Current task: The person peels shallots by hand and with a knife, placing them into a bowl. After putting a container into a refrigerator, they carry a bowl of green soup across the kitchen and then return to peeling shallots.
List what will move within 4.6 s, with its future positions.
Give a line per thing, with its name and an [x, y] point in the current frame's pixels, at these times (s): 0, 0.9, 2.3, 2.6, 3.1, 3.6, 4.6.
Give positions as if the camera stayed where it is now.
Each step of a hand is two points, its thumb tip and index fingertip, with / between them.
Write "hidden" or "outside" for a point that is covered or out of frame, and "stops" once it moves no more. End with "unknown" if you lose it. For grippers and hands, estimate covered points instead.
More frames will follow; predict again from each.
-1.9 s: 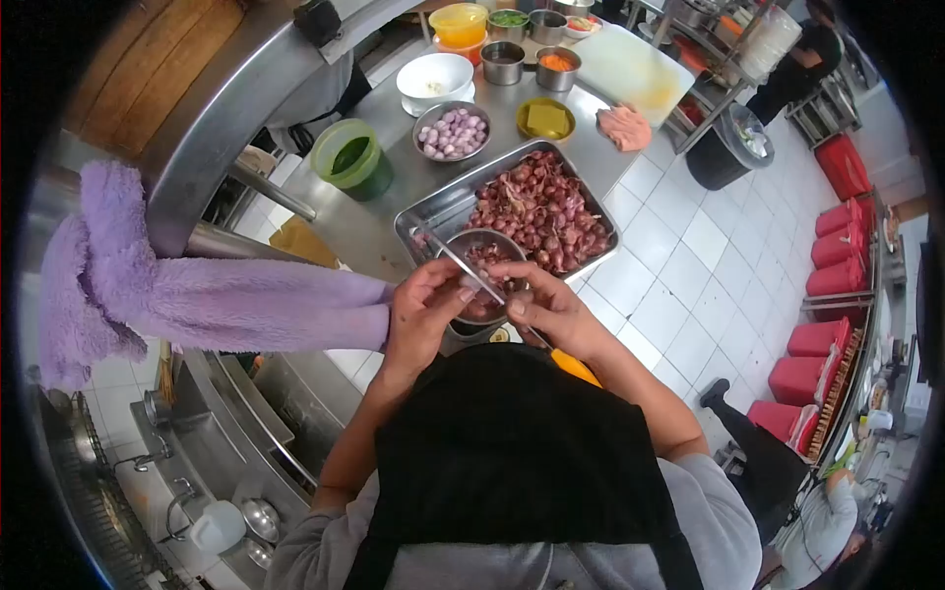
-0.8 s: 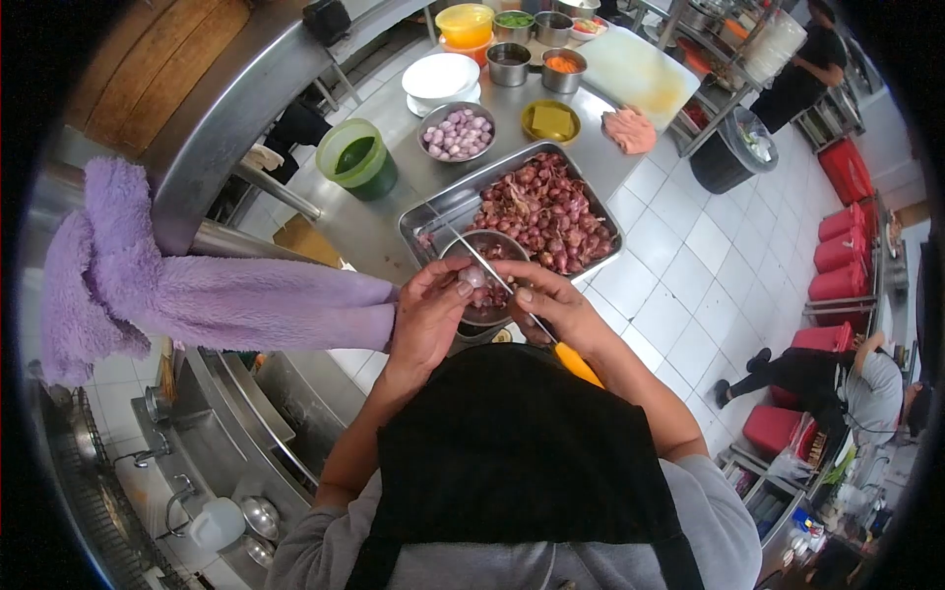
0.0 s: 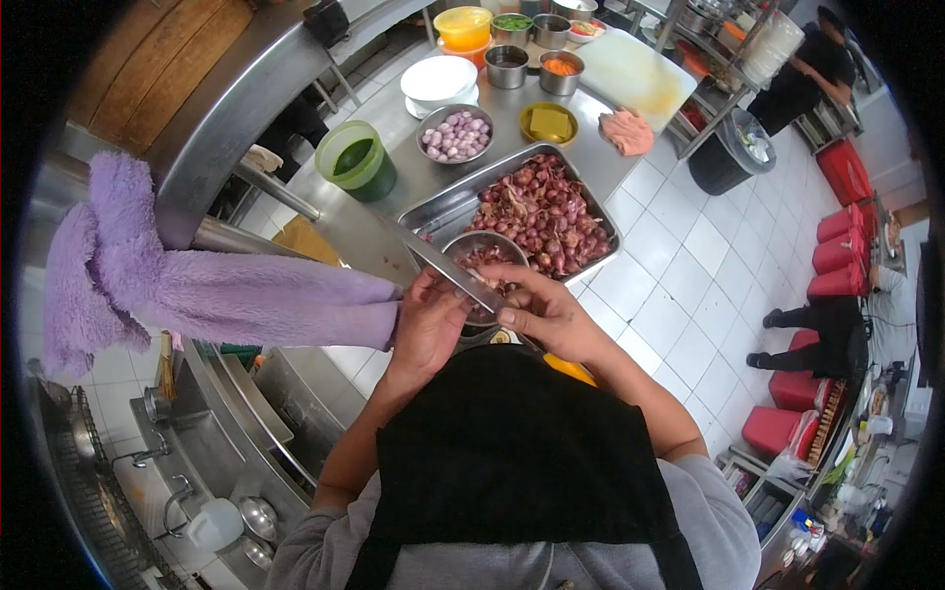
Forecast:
knife with yellow handle: [499, 307] [499, 305] [517, 306] [538, 296] [540, 223] [532, 229] [550, 228]
green plastic pitcher: [357, 161] [357, 161] [357, 161] [357, 161] [357, 161] [357, 161] [375, 177]
shallot: [459, 295] [459, 295] [450, 317] [469, 348] [480, 292] [440, 131] hidden
left hand: [458, 287]/[455, 262] [459, 293]/[458, 264] [431, 315]/[440, 304] [463, 340]/[465, 331] [488, 292]/[491, 278] [446, 129]/[440, 130] [347, 180]/[347, 192]
right hand: [502, 317]/[487, 270] [498, 315]/[488, 264] [509, 309]/[506, 270] [535, 312]/[537, 267] [540, 227]/[533, 186] [536, 206]/[517, 169] [577, 142]/[570, 130]

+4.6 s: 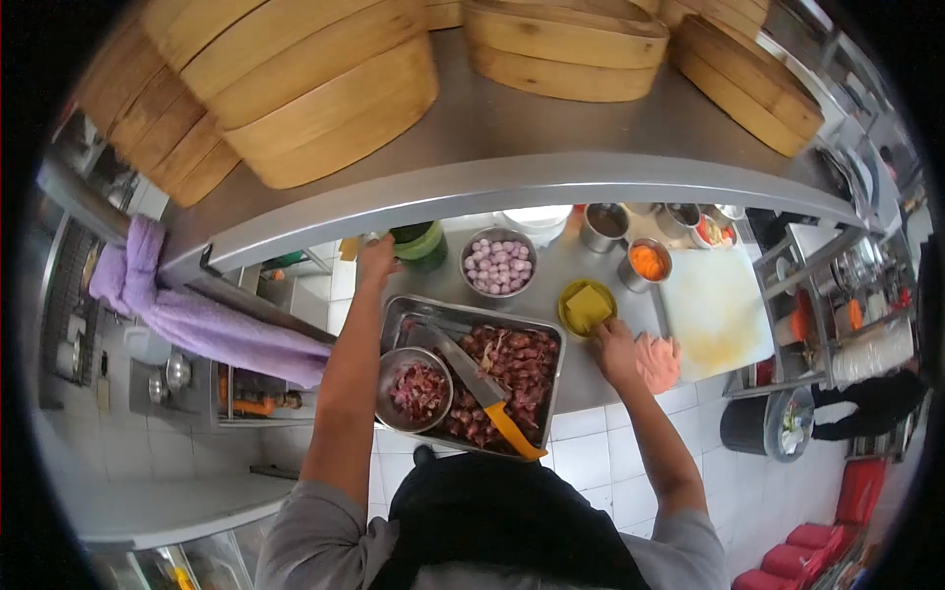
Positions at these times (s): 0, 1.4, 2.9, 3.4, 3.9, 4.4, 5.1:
green plastic pitcher: [418, 245] [415, 256] [426, 238] [399, 479] [276, 571] outside hidden
yellow pitcher lid: [586, 307] [428, 243] [461, 183] [452, 395] [307, 501] [222, 559] hidden
glass refrigerator door: [170, 571] [170, 571] [170, 571] outside hidden outside outside
left hand: [391, 234]/[391, 240] [395, 229]/[390, 214] [116, 550]/[121, 556] unknown
right hand: [593, 344]/[596, 329] [443, 231]/[452, 222] [477, 188]/[473, 188] [455, 426]/[445, 389] [296, 513]/[291, 495] [220, 557]/[223, 554] [183, 536]/[183, 533]

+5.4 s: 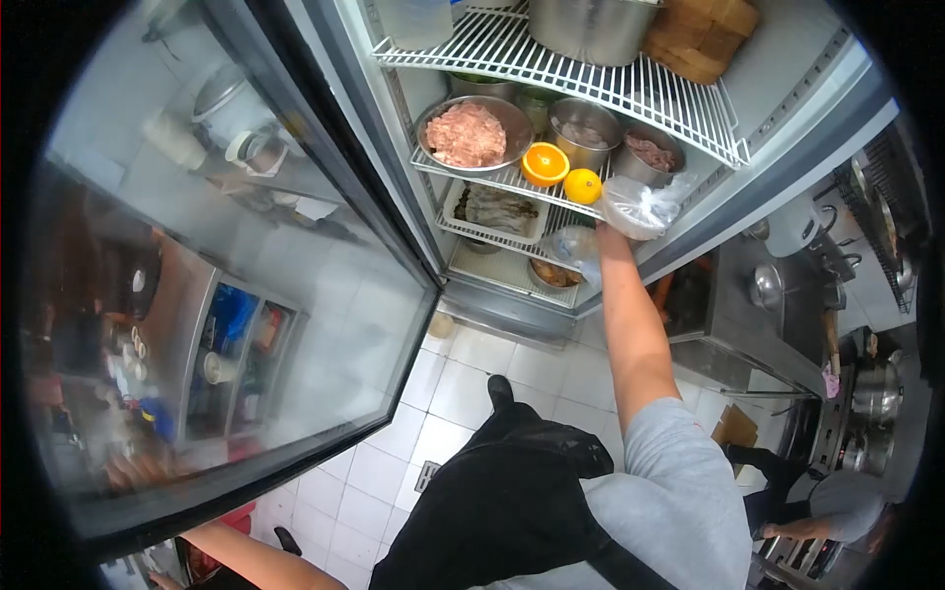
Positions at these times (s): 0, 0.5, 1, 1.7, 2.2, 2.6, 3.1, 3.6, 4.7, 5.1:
glass refrigerator door: [236, 295] [229, 296] [273, 386] [604, 467] outside hidden hidden hidden hidden hidden
left hand: [136, 479]/[121, 460] [150, 502]/[133, 474] [215, 524]/[198, 472] [788, 370]/[777, 320] outside outside outside outside outside outside
right hand: [601, 180]/[599, 177] [614, 191]/[613, 187] [533, 445]/[533, 441] outside outside outside outside outside outside outside

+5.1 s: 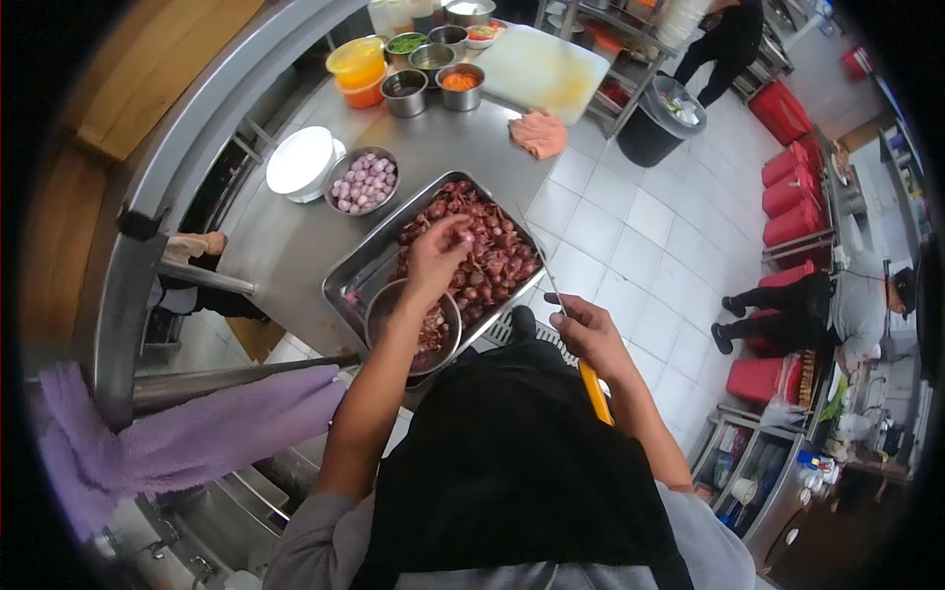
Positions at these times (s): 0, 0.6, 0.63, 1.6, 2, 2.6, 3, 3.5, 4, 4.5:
knife with yellow handle: [567, 317] [418, 354] [414, 355] [415, 364] [421, 362] [436, 324] [456, 338] [402, 353] [401, 361] [420, 351]
shallot: [465, 236] [395, 345] [395, 345] [397, 356] [397, 360] [392, 348] [385, 341] [391, 342] [399, 344] [408, 345]
left hand: [470, 244]/[467, 221] [392, 336]/[387, 314] [389, 340]/[384, 317] [407, 358]/[396, 336] [393, 359]/[387, 337] [394, 342]/[388, 326] [376, 341]/[374, 332] [379, 344]/[374, 326] [386, 353]/[377, 331] [405, 351]/[399, 331]
right hand: [552, 325]/[546, 313] [429, 379]/[415, 322] [427, 382]/[412, 324] [428, 389]/[421, 333] [420, 370]/[419, 342] [430, 312]/[430, 316] [427, 326]/[425, 319] [414, 369]/[397, 325] [415, 381]/[397, 332] [419, 359]/[421, 337]

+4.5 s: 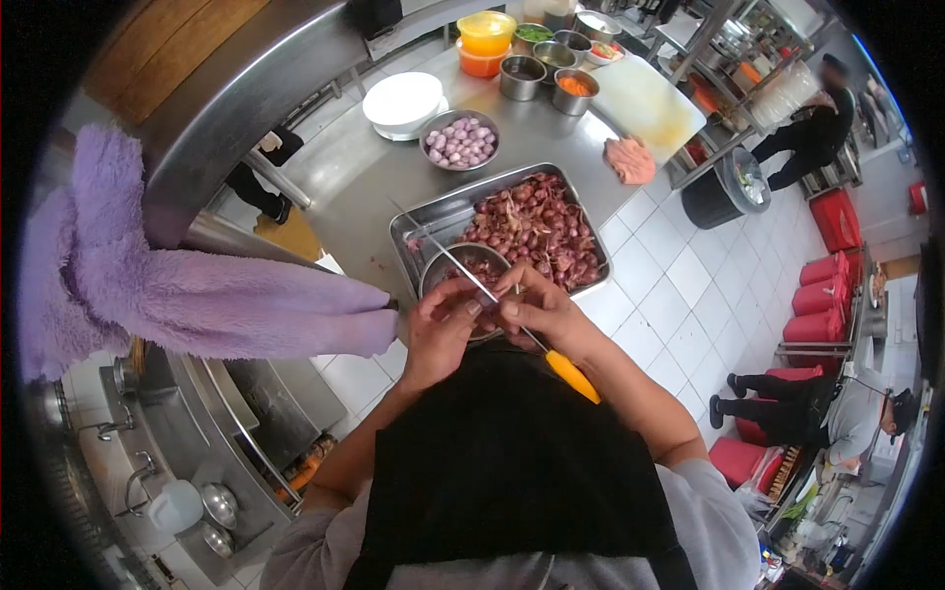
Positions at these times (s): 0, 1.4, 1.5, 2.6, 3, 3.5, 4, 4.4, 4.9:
knife with yellow handle: [502, 307] [488, 317] [490, 318] [484, 324] [501, 326] [509, 311] [497, 317] [501, 315] [509, 305]
shallot: [481, 301] hidden hidden [462, 325] [474, 314] [473, 300] [470, 301] [474, 298] [473, 293]
right hand: [502, 314]/[505, 295] [498, 346]/[488, 292] [498, 346]/[490, 292] [495, 356]/[490, 300] [508, 343]/[496, 309] [516, 315]/[496, 296] [502, 324]/[487, 293] [502, 313]/[487, 290] [512, 301]/[492, 282]

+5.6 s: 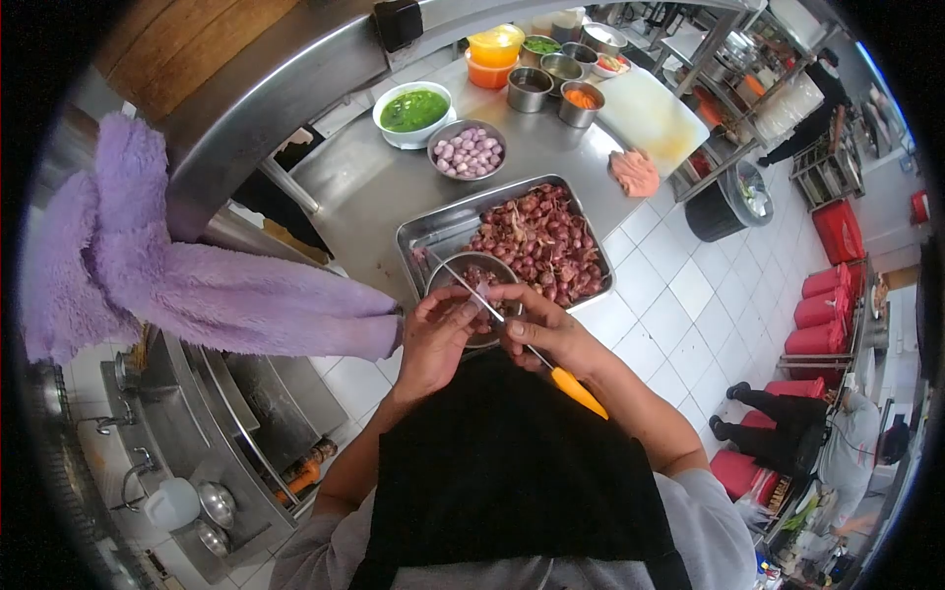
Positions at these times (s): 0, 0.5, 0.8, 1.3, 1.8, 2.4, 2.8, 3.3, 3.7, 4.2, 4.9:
knife with yellow handle: [506, 323] [512, 317] [526, 315] [502, 328] [506, 324] [506, 325] [528, 322] [584, 316] [616, 327] [620, 327] [573, 301]
shallot: [477, 305] [476, 301] [470, 302] [476, 301] [472, 308] [429, 300] [434, 281] [453, 159] hidden hidden hidden
shallot: hidden hidden hidden hidden hidden hidden hidden hidden hidden [534, 196] [520, 255]
left hand: [468, 305]/[468, 290] [468, 308]/[475, 290] [463, 305]/[465, 286] [473, 305]/[469, 291] [470, 310]/[467, 293] [428, 306]/[424, 292] [436, 286]/[432, 275] [465, 169]/[461, 163] [509, 212]/[517, 208] [537, 217]/[541, 204] [522, 260]/[527, 246]
right hand: [508, 326]/[490, 297] [514, 319]/[493, 295] [522, 306]/[504, 286] [505, 334]/[487, 295] [506, 325]/[483, 296] [501, 320]/[487, 294] [518, 313]/[507, 291] [582, 300]/[572, 290] [616, 301]/[606, 291] [621, 302]/[610, 293] [573, 318]/[572, 279]

